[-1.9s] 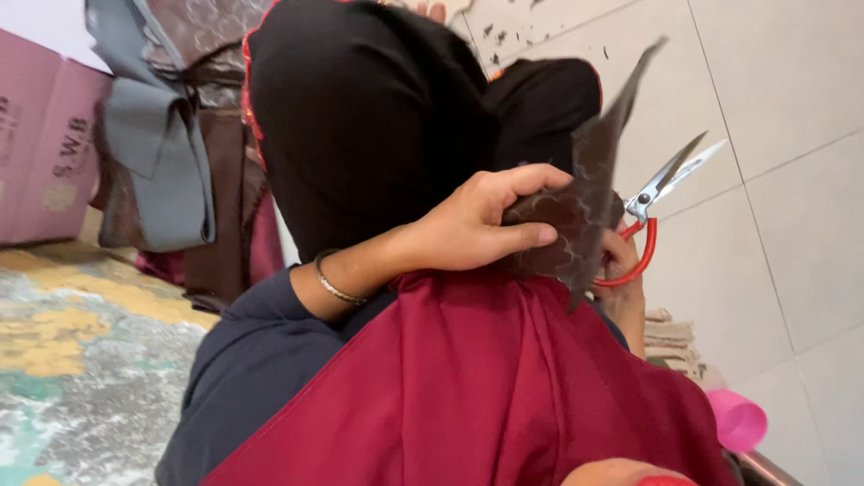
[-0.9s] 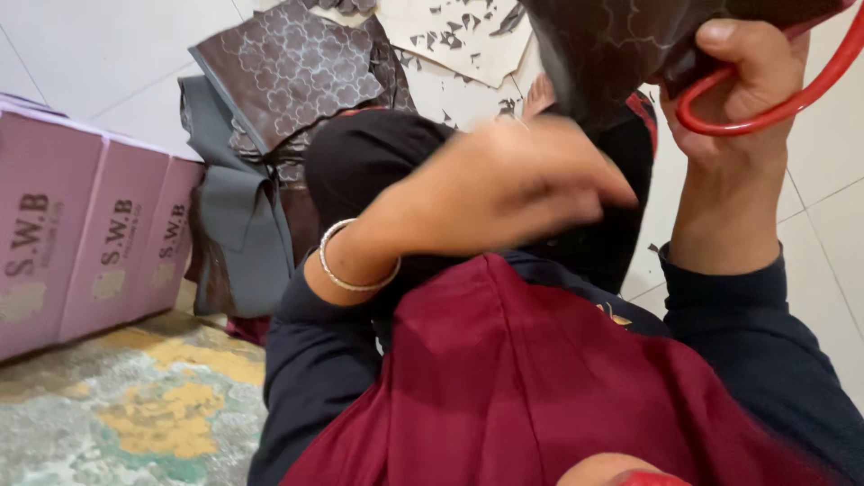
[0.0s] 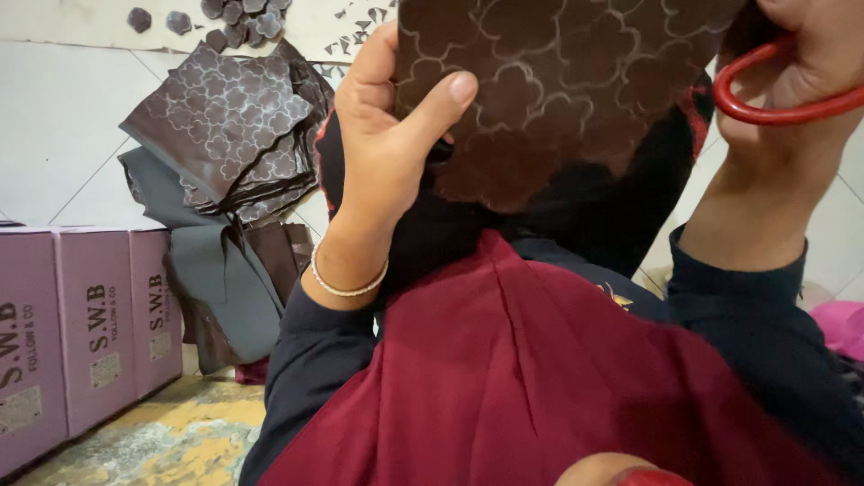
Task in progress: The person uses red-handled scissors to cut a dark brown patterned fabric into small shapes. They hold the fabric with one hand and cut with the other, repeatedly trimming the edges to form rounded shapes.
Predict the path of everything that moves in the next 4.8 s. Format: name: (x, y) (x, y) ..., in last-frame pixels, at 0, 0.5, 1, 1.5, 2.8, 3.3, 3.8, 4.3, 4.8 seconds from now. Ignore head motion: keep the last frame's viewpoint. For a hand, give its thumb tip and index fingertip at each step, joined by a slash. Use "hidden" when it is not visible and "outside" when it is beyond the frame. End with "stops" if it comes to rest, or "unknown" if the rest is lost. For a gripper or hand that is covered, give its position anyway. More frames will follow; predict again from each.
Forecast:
red-handled scissors: (797, 88) (817, 96) (688, 95) (645, 111) (539, 167) (543, 170) (563, 172) (560, 179) (564, 184)
dark brown flower-patterned fabric sheet: (553, 81) (556, 129) (453, 124) (426, 125) (388, 151) (385, 155) (372, 136) (387, 131) (394, 132)
left hand: (464, 95)/(450, 47) (490, 235)/(536, 184) (493, 157)/(509, 132) (504, 174)/(515, 151) (484, 159)/(504, 166) (486, 161)/(509, 174) (448, 155)/(452, 180) (449, 162)/(450, 174) (475, 156)/(484, 150)
right hand: (773, 27)/(773, 22) (740, 53)/(755, 38) (624, 124)/(621, 105) (561, 161)/(566, 143) (546, 209)/(526, 204) (556, 213)/(532, 210) (573, 218)/(548, 193) (563, 233)/(555, 212) (571, 239)/(562, 214)

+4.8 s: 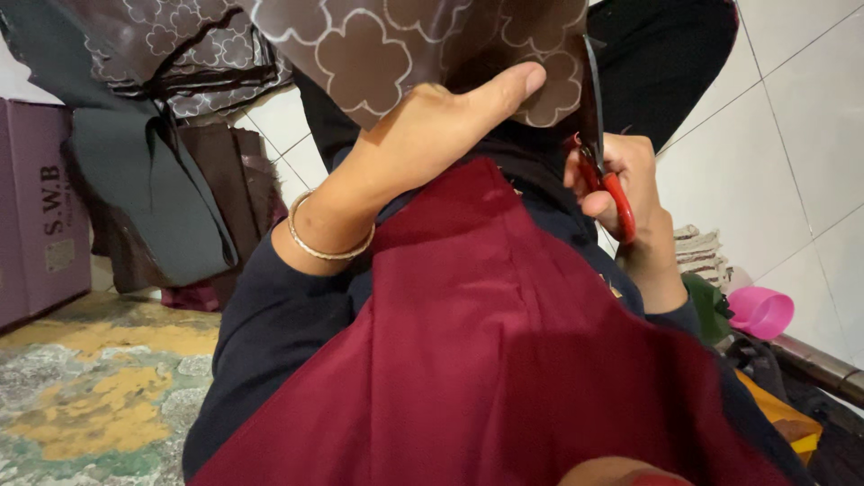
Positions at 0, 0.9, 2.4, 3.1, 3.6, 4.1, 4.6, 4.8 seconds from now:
red-handled scissors: (594, 149) (593, 156) (598, 168) (617, 169) (612, 146) (576, 150) (560, 139) (558, 144)
dark brown flower-patterned fabric sheet: (425, 47) (428, 51) (462, 51) (539, 67) (533, 62) (526, 52) (541, 42) (548, 40)
left hand: (520, 98)/(524, 93) (509, 121)/(534, 83) (525, 119)/(492, 145) (517, 115)/(454, 130) (503, 16)/(506, 27) (552, 127)/(473, 16) (520, 33)/(496, 9) (524, 26)/outside
right hand: (597, 211)/(576, 180) (600, 213)/(572, 185) (609, 227)/(593, 199) (617, 225)/(621, 197) (598, 198)/(603, 179) (547, 177)/(562, 163) (533, 187)/(537, 179) (533, 190)/(534, 183)

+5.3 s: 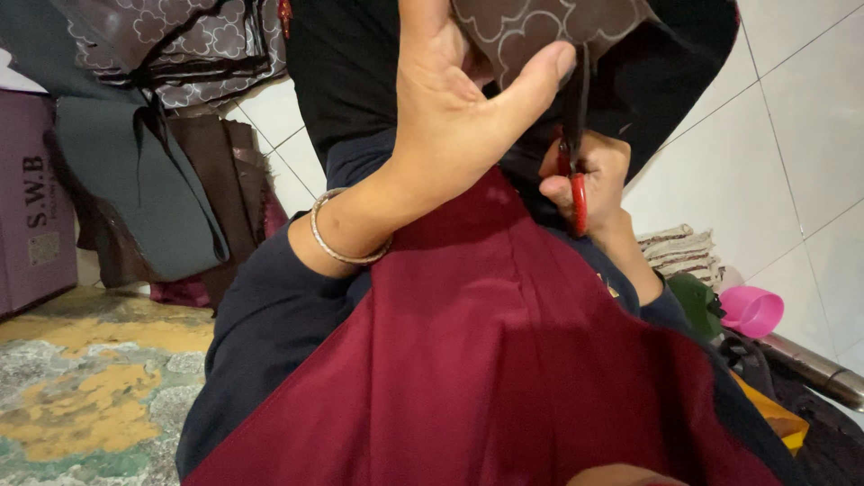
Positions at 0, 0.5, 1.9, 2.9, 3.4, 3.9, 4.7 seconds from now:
red-handled scissors: (571, 146) (598, 157) (613, 166) (623, 163) (618, 161) (626, 164) (633, 162)
dark brown flower-patterned fabric sheet: (553, 27) (560, 33) (568, 43) (566, 41) (567, 37) (570, 40) (577, 36)
left hand: (560, 59)/outside (562, 79)/outside (565, 98)/outside (554, 95)/outside (558, 93)/outside (557, 93)/outside (568, 96)/(533, 0)
right hand: (545, 191)/(553, 174) (576, 204)/(592, 182) (609, 215)/(609, 194) (629, 215)/(619, 198) (626, 216)/(616, 202) (631, 214)/(631, 201) (637, 214)/(631, 203)

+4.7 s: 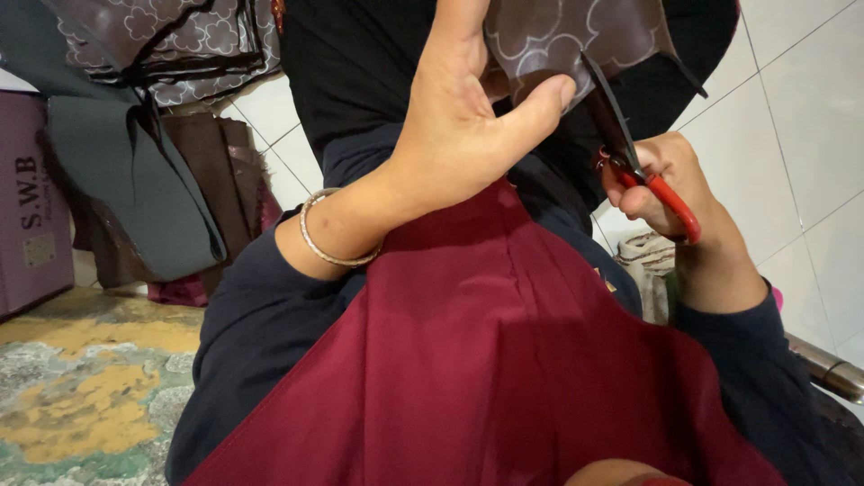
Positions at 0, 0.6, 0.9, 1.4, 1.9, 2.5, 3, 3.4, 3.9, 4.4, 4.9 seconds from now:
red-handled scissors: (628, 159) (625, 168) (616, 161) (603, 156) (592, 157) (590, 156) (597, 152) (603, 149) (621, 153) (627, 151) (573, 132)
dark brown flower-patterned fabric sheet: (570, 34) (571, 32) (576, 35) (572, 35) (569, 35) (570, 40) (580, 41) (580, 39) (587, 50) (591, 49) (568, 24)
left hand: (561, 94)/outside (566, 80)/outside (573, 79)/outside (570, 81)/outside (565, 81)/outside (568, 86)/outside (573, 90)/outside (570, 97)/outside (564, 110)/(541, 10) (570, 88)/outside (533, 28)/(540, 7)
right hand: (632, 211)/(627, 200) (647, 213)/(613, 205) (643, 211)/(603, 203) (625, 201)/(585, 199) (603, 199)/(575, 199) (599, 202)/(575, 196) (601, 199)/(577, 189) (608, 199)/(590, 188) (631, 204)/(613, 182) (642, 198)/(620, 185) (564, 177)/(549, 174)

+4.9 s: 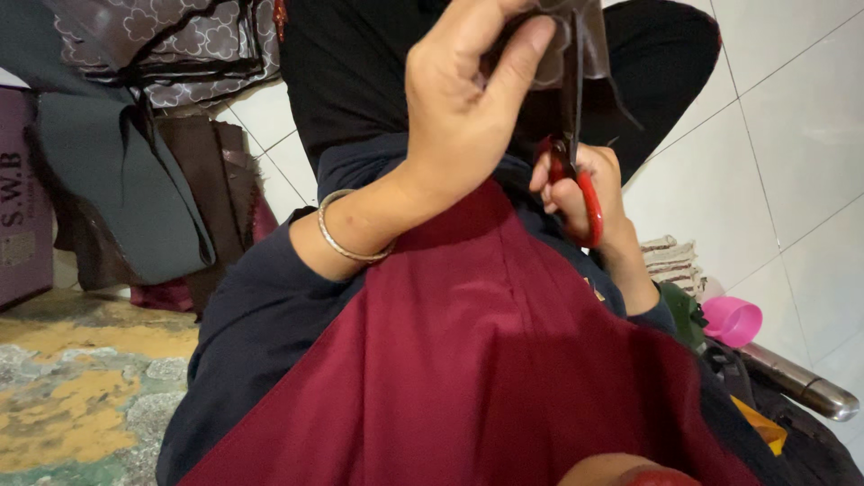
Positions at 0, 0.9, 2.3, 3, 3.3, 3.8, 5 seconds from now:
red-handled scissors: (567, 146) (623, 195) (617, 197) (584, 176) (591, 169) (594, 181) (588, 181)
dark brown flower-patterned fabric sheet: (567, 40) (554, 63) (548, 63) (557, 34) (515, 39) (520, 37) (531, 36)
left hand: (533, 43)/(540, 23) (548, 82)/(552, 11) (537, 83)/(549, 14) (532, 53)/outside (509, 24)/outside (512, 30)/outside (525, 68)/outside
right hand: (559, 189)/(543, 186) (682, 230)/(597, 233) (686, 221)/(614, 239) (614, 199)/(579, 221) (628, 189)/(575, 217) (644, 193)/(574, 225) (654, 210)/(566, 229)

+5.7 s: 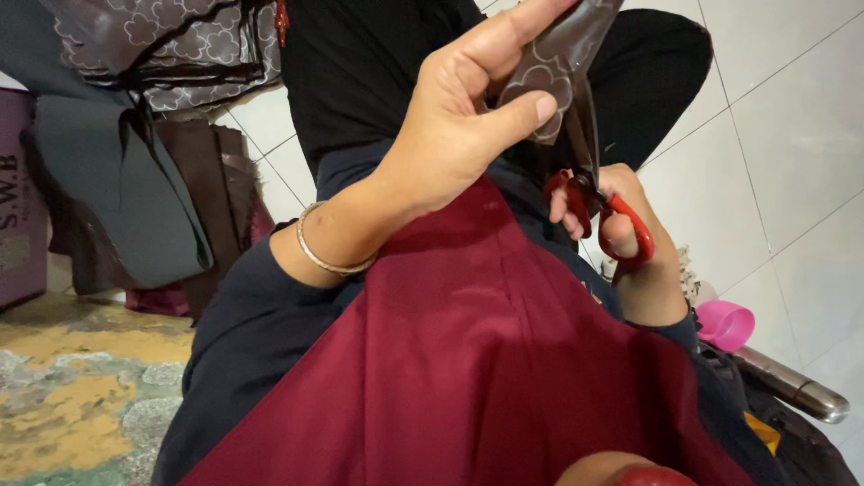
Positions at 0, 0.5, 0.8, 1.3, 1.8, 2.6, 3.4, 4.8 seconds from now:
red-handled scissors: (587, 186) (587, 185) (585, 186) (595, 193) (608, 191) (641, 177) (666, 165) (617, 179)
dark brown flower-patterned fabric sheet: (560, 68) (573, 73) (577, 74) (577, 72) (588, 80) (601, 82) (592, 88) (582, 95)
left hand: (548, 102)/(558, 1) (561, 119)/(569, 7) (562, 121)/(570, 5) (550, 124)/(573, 3) (556, 140)/(592, 15) (563, 149)/(610, 29) (549, 153)/(609, 30) (550, 155)/(611, 42)
right hand: (635, 227)/(565, 219) (604, 211)/(559, 205) (632, 236)/(560, 216) (651, 239)/(575, 213) (656, 237)/(584, 196) (676, 230)/(645, 197) (682, 228)/(667, 183) (681, 223)/(609, 220)

